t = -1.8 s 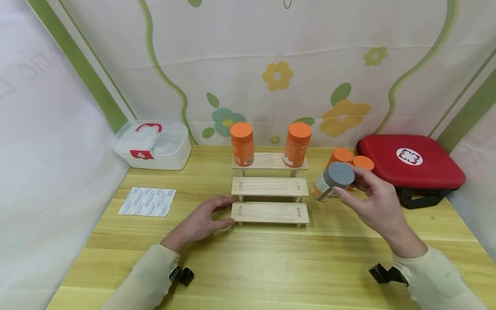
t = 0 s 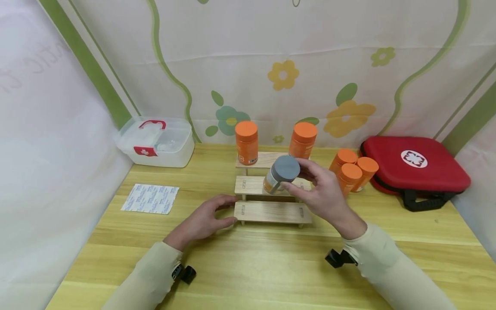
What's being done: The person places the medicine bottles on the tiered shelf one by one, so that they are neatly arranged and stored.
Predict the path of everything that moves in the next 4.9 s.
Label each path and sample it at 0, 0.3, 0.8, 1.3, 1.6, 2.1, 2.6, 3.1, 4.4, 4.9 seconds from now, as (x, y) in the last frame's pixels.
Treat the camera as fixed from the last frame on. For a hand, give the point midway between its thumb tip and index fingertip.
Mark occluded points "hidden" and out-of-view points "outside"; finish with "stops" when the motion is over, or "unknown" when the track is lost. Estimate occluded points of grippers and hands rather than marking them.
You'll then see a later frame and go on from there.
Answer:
gray-capped medicine bottle: (281, 174) (273, 173) (263, 171) (254, 171) (250, 170) stops
right hand: (287, 175) (278, 173) (266, 170) (256, 169) (251, 168) (248, 167) (249, 167) (259, 169) (290, 178) (308, 181)

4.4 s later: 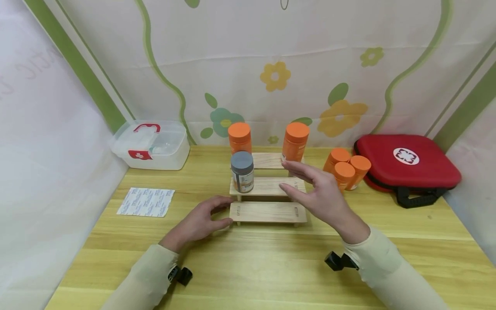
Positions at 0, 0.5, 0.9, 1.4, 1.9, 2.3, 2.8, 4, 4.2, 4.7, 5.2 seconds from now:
right hand: (283, 178) (301, 181) (314, 182) (329, 187) (346, 188) (355, 184) (352, 180) (344, 175) stops

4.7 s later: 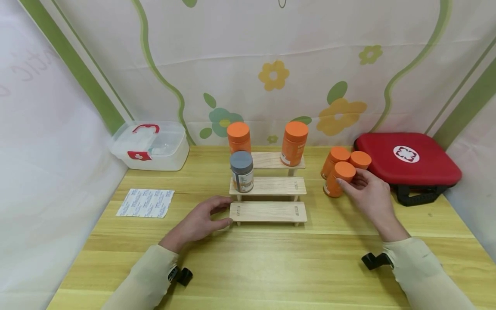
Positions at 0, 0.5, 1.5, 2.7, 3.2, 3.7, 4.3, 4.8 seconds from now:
orange medicine bottle: (339, 178) (341, 177) (333, 174) (299, 172) (294, 170) stops
right hand: (346, 176) (347, 175) (340, 172) (304, 170) (299, 169) (299, 170) (320, 172) (345, 170)

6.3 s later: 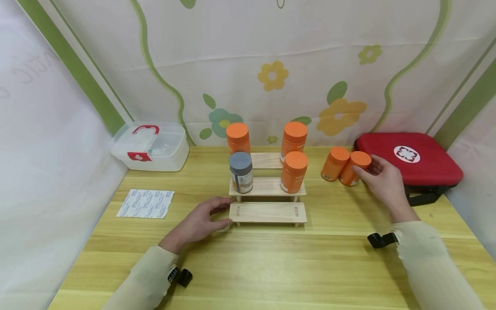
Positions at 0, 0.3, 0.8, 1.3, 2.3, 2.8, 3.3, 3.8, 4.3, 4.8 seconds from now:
orange medicine bottle: (355, 168) (355, 168) (357, 171) (359, 178) (326, 195) (291, 202) (262, 202) (248, 201) (244, 200) (242, 200)
right hand: (365, 159) (362, 161) (365, 165) (366, 174) (333, 197) (296, 205) (266, 203) (249, 201) (243, 200) (242, 201)

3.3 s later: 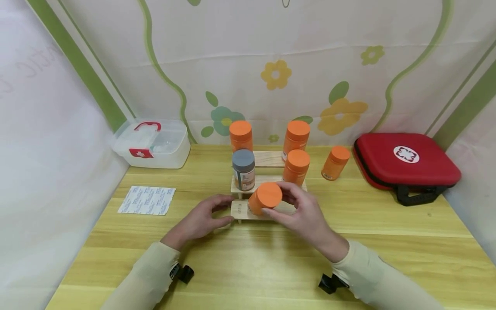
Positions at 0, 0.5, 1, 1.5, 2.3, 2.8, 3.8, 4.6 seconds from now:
orange medicine bottle: (265, 199) (251, 198) (246, 197) stops
right hand: (269, 200) (252, 198) (246, 197) (244, 198) (272, 199) (293, 203) (341, 184) (350, 165)

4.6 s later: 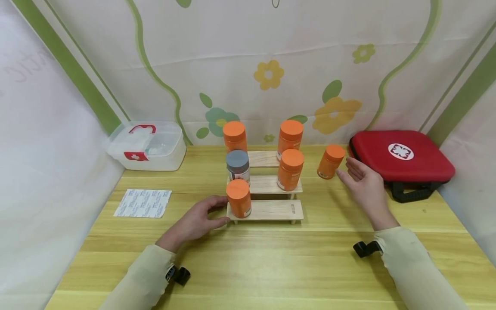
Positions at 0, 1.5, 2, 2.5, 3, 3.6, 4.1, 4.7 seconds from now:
orange medicine bottle: (331, 162) (329, 163) (331, 167) (330, 175) (323, 186) (304, 196) (292, 199) hidden
right hand: (344, 163) (337, 158) (339, 163) (339, 174) (334, 189) (312, 198) (299, 201) unknown

